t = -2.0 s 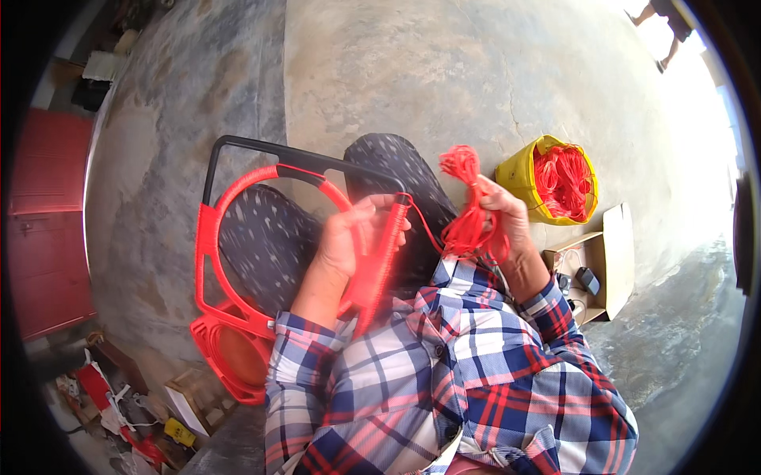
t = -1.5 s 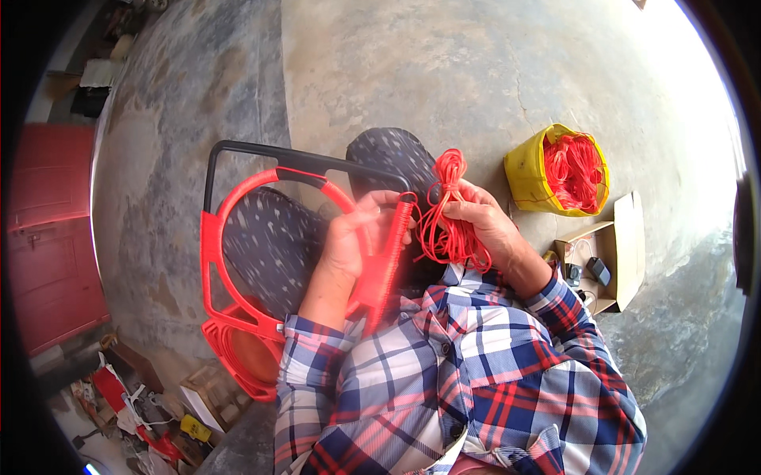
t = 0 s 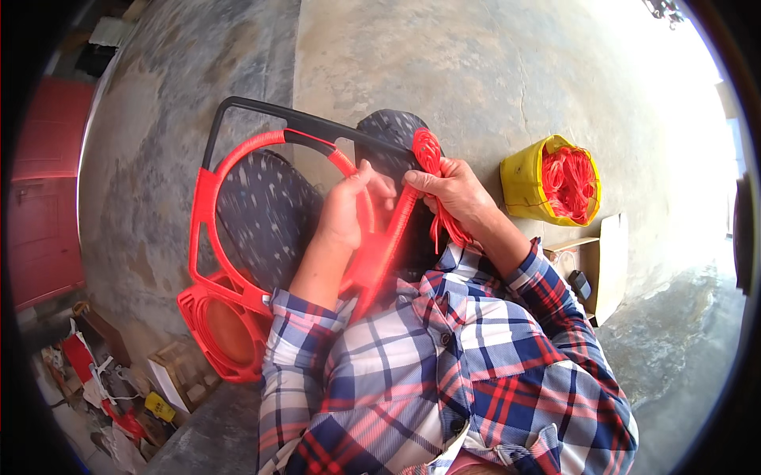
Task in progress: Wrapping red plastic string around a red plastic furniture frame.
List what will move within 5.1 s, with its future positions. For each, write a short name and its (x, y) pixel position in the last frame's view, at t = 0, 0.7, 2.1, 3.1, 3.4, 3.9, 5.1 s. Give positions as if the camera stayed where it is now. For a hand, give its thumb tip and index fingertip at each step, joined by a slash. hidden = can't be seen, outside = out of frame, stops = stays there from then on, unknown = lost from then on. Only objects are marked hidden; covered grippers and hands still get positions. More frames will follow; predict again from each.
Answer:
red and black plastic furniture frame: (302, 214) (302, 206) (294, 199) (276, 231) (276, 229) (277, 224) (280, 217)
bundle of red plastic string: (436, 188) (421, 208) (470, 212) (455, 225) (449, 229) (456, 230) hidden
left hand: (361, 163)/(380, 193) (357, 147)/(366, 180) (346, 152)/(350, 184) (296, 170)/(305, 199) (295, 171)/(305, 198) (301, 163)/(309, 191) (309, 156)/(317, 185)
right hand: (410, 173)/(415, 184) (396, 224)/(393, 213) (450, 211)/(445, 213) (434, 235)/(424, 229) (428, 250)/(417, 241) (434, 249)/(422, 234) unknown

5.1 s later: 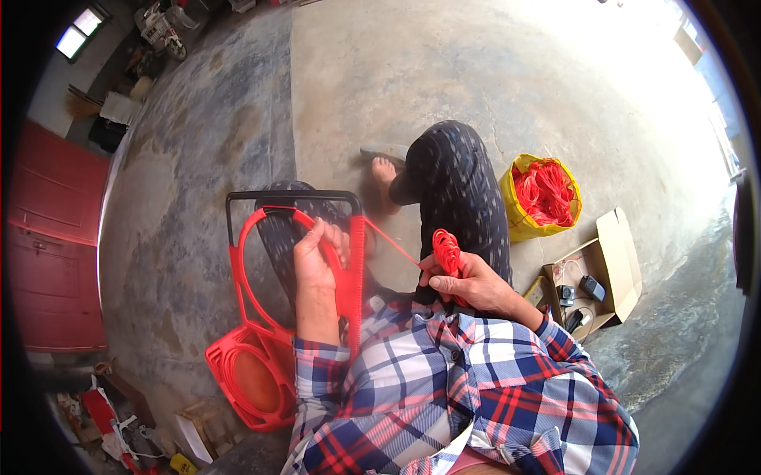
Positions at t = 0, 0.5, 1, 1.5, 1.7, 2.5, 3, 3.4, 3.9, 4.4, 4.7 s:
bundle of red plastic string: hidden (449, 260) (448, 262) (452, 265) (452, 263) (447, 265) (442, 265) (443, 271) (439, 276) stops

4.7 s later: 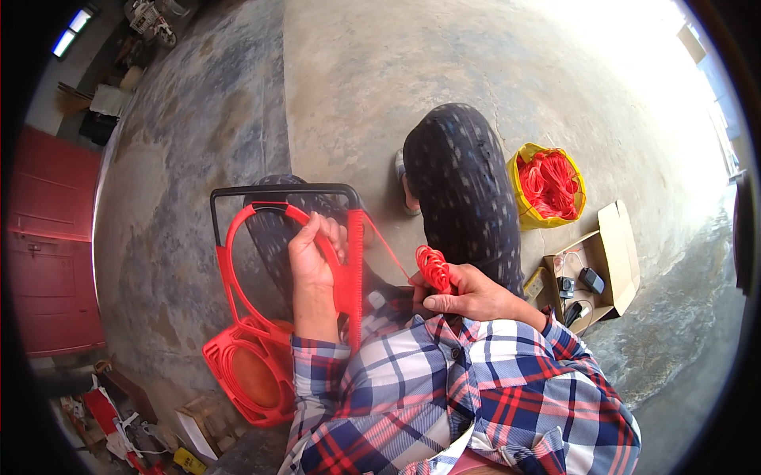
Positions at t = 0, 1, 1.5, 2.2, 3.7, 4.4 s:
bundle of red plastic string: (435, 273) (445, 260) (448, 256) (437, 261) (421, 279) (423, 272)
right hand: (426, 304)/(416, 288) (432, 281)/(423, 267) (434, 273)/(428, 263) (426, 285)/(418, 272) (417, 312)/(409, 297) (419, 299)/(408, 285)

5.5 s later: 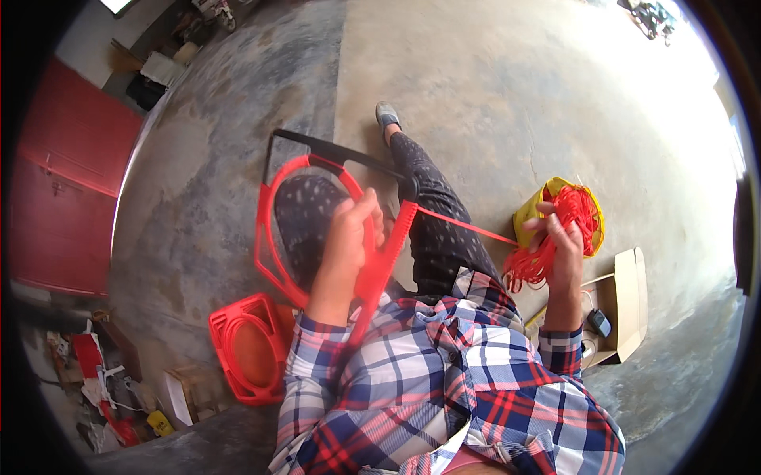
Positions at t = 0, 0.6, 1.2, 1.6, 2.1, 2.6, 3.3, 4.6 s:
red and black plastic furniture frame: (329, 230) (430, 182) (442, 186) (448, 175) (409, 200) (441, 190) stops
bundle of red plastic string: (545, 245) (514, 216) (517, 219) (517, 235) (535, 229) (605, 238) (451, 197) (485, 259)
left hand: (368, 189)/(372, 212) (469, 150)/(464, 170) (478, 164)/(474, 182) (492, 179)/(482, 196) (423, 182)/(423, 203) (483, 239)/(491, 217) (439, 180)/(443, 184) (492, 258)/(491, 236)
right hand: (554, 214)/(541, 205) (503, 209)/(497, 205) (507, 203)/(504, 204) (504, 224)/(502, 224) (531, 205)/(518, 208) (679, 217)/(652, 235) (463, 213)/(467, 189) (502, 239)/(478, 246)

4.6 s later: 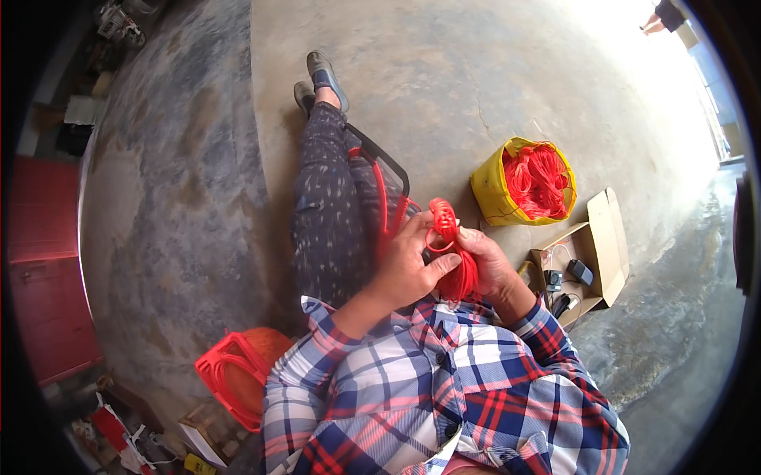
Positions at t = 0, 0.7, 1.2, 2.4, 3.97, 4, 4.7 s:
bundle of red plastic string: (449, 249) (366, 187) (375, 192) (445, 196) (394, 181) (403, 184) (510, 253)
left hand: (457, 249)/(452, 225) (350, 174)/(346, 152) (388, 194)/(389, 175) (407, 205)/(402, 189) (380, 159)/(390, 171) (391, 159)/(401, 173) (389, 185)/(384, 188)
right hand: (464, 225)/(439, 234) (465, 178)/(438, 176) (422, 195)/(421, 172) (432, 193)/(427, 183) (411, 194)/(413, 168) (412, 197)/(414, 170) (501, 251)/(501, 253)

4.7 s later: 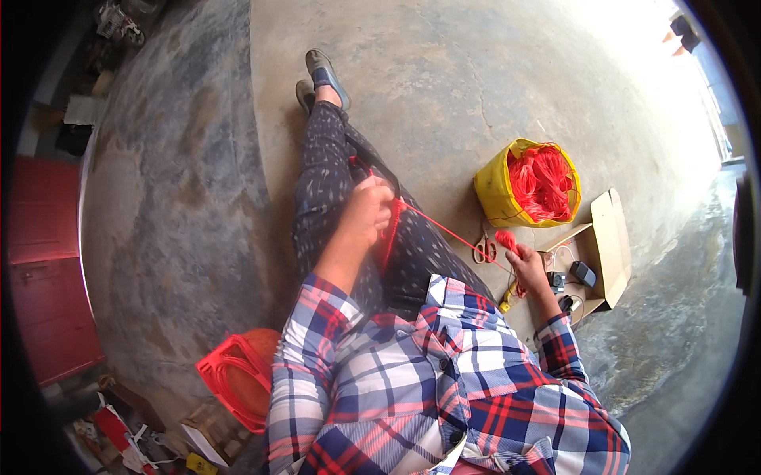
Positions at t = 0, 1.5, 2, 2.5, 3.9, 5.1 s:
bundle of red plastic string: (514, 255) (444, 397) (453, 313) (382, 183) (361, 189) (459, 259)
left hand: (392, 187)/(387, 190) (409, 202)/(402, 192) (381, 171)/(390, 175) (367, 162)/(375, 172) (366, 184)/(373, 178) (384, 167)/(388, 167)
right hand: (505, 254)/(505, 255) (469, 410)/(454, 390) (480, 323)/(472, 307) (409, 185)/(410, 165) (410, 185)/(405, 170) (465, 261)/(462, 236)

